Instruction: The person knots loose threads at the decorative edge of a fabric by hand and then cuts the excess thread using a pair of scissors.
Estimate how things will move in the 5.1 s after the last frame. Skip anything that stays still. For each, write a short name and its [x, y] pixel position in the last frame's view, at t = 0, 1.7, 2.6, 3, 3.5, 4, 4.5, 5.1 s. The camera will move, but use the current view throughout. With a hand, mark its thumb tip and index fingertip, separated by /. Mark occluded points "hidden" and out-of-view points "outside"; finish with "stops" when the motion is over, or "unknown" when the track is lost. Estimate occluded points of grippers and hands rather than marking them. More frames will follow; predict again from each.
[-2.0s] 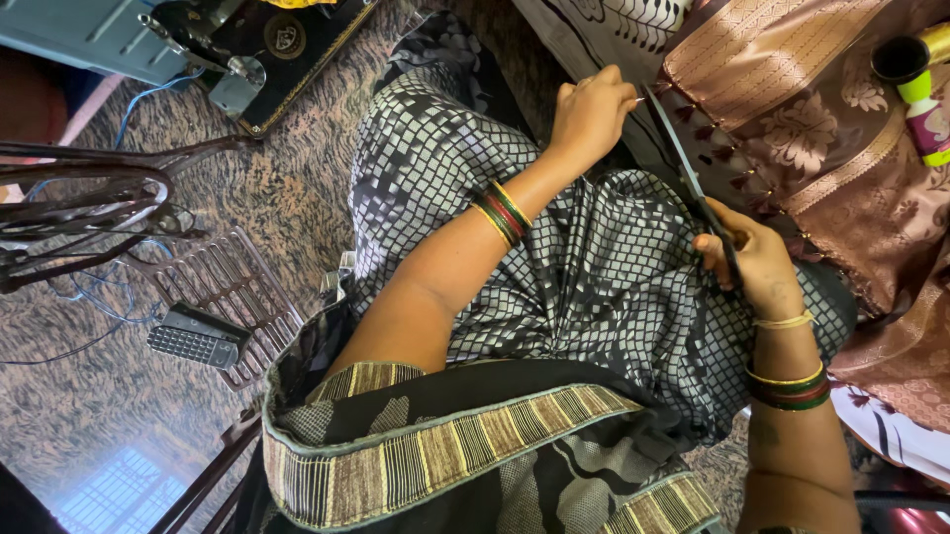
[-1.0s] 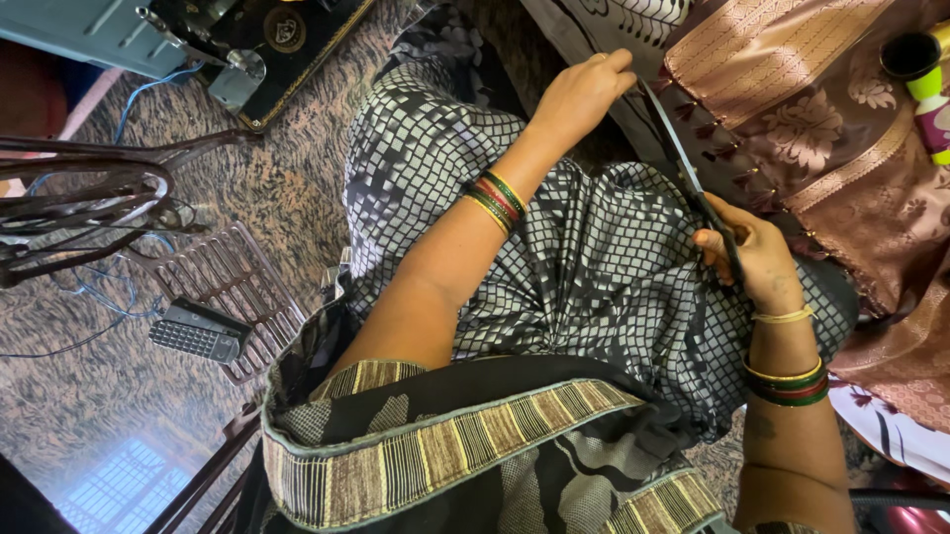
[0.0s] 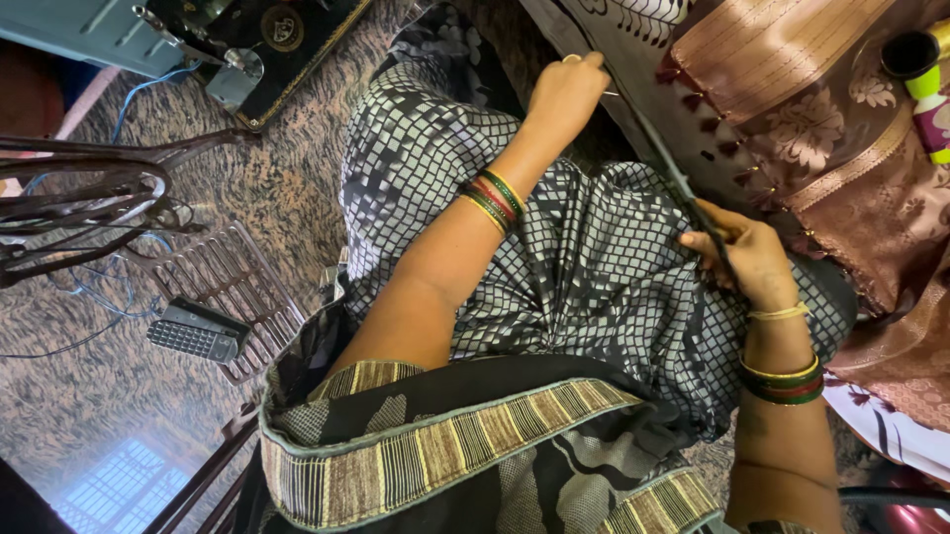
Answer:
large black scissors: [681, 184] [642, 198] [649, 204] [659, 206] [749, 230] [712, 210] [706, 191] [711, 187]
left hand: [587, 87]/[592, 87] outside [704, 70]/[673, 94] [668, 77]/[660, 103] [657, 75]/[655, 97] [656, 85]/[652, 105] stops
right hand: [683, 241]/[692, 203] [638, 249]/[654, 203] [641, 250]/[665, 211] [654, 251]/[671, 212] [773, 293]/[742, 242] [719, 264]/[712, 218] [706, 248]/[713, 204] [706, 243]/[719, 199]

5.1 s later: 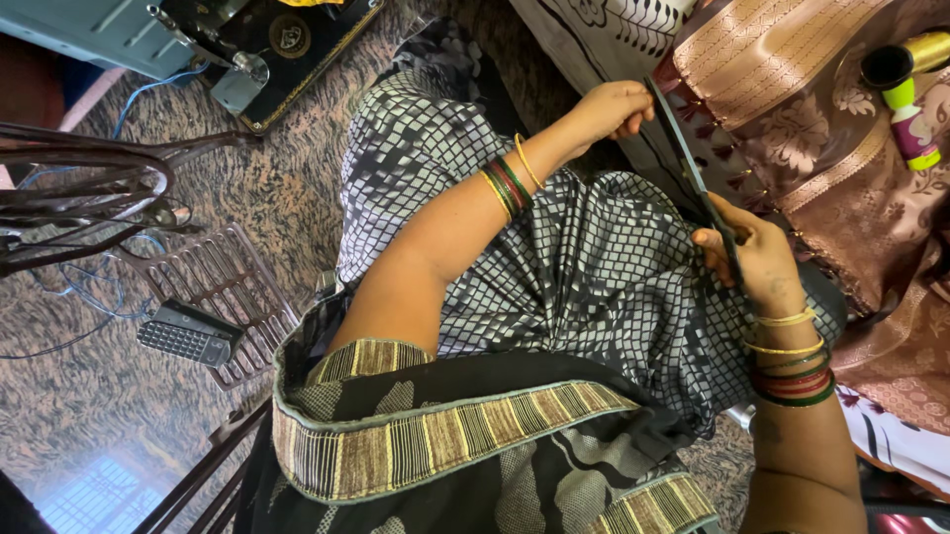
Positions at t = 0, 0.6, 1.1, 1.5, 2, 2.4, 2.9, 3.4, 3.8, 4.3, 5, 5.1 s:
large black scissors: [698, 185] [709, 242] [731, 228] [738, 223] [738, 223] [730, 223] [743, 224] [745, 223] [744, 227] [749, 208] stops
left hand: [647, 98]/[645, 119] [626, 90]/[620, 73] [685, 36]/[678, 76] [673, 30]/[683, 87] [671, 38]/[690, 103] [665, 44]/[627, 108] [671, 27]/[687, 89] [667, 31]/[692, 100] [663, 25]/[688, 104] [667, 23]/[695, 114] [665, 31]/[692, 119] [666, 30]/[692, 120]
right hand: [693, 237]/[705, 199] [709, 289]/[713, 254] [736, 289]/[716, 251] [740, 285]/[722, 244] [739, 283]/[724, 241] [735, 282]/[720, 240] [747, 287]/[723, 241] [747, 285]/[725, 241] [770, 303]/[738, 244] [789, 279]/[762, 225] [799, 269]/[761, 219] [799, 267]/[759, 219]

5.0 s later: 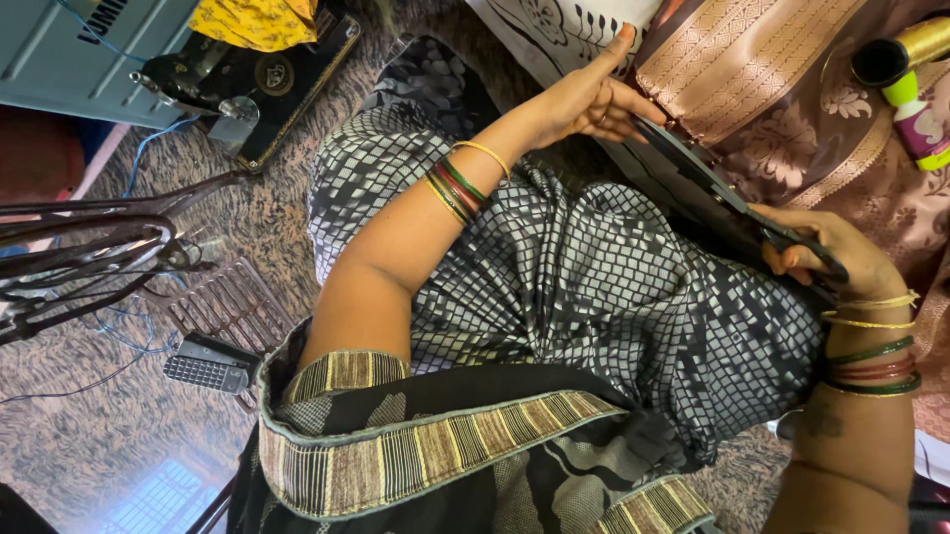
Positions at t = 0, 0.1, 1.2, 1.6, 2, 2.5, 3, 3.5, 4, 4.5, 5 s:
large black scissors: [730, 199] [729, 197] [725, 191] [684, 231] [711, 214] outside outside [949, 182] stops
thin sewing needle: hidden hidden hidden hidden hidden outside outside outside [723, 36] [752, 81] [778, 112]
left hand: [614, 38]/[661, 118] [614, 37]/[661, 119] [615, 36]/[659, 115] [628, 76]/[624, 142] [593, 107]/[557, 94] [750, 96]/[770, 54] [744, 159]/[775, 118] outside outside [733, 73]/[738, 50] [711, 77]/[721, 68]
right hand: [785, 258]/[747, 209] [786, 256]/[746, 210] [761, 255]/[745, 205] [716, 282]/[707, 231] [753, 280]/[732, 213] [912, 204]/outside [893, 215]/[927, 190] [747, 133]/[770, 104] [740, 115]/[751, 93] [703, 120]/[708, 94] [744, 118]/[743, 106]

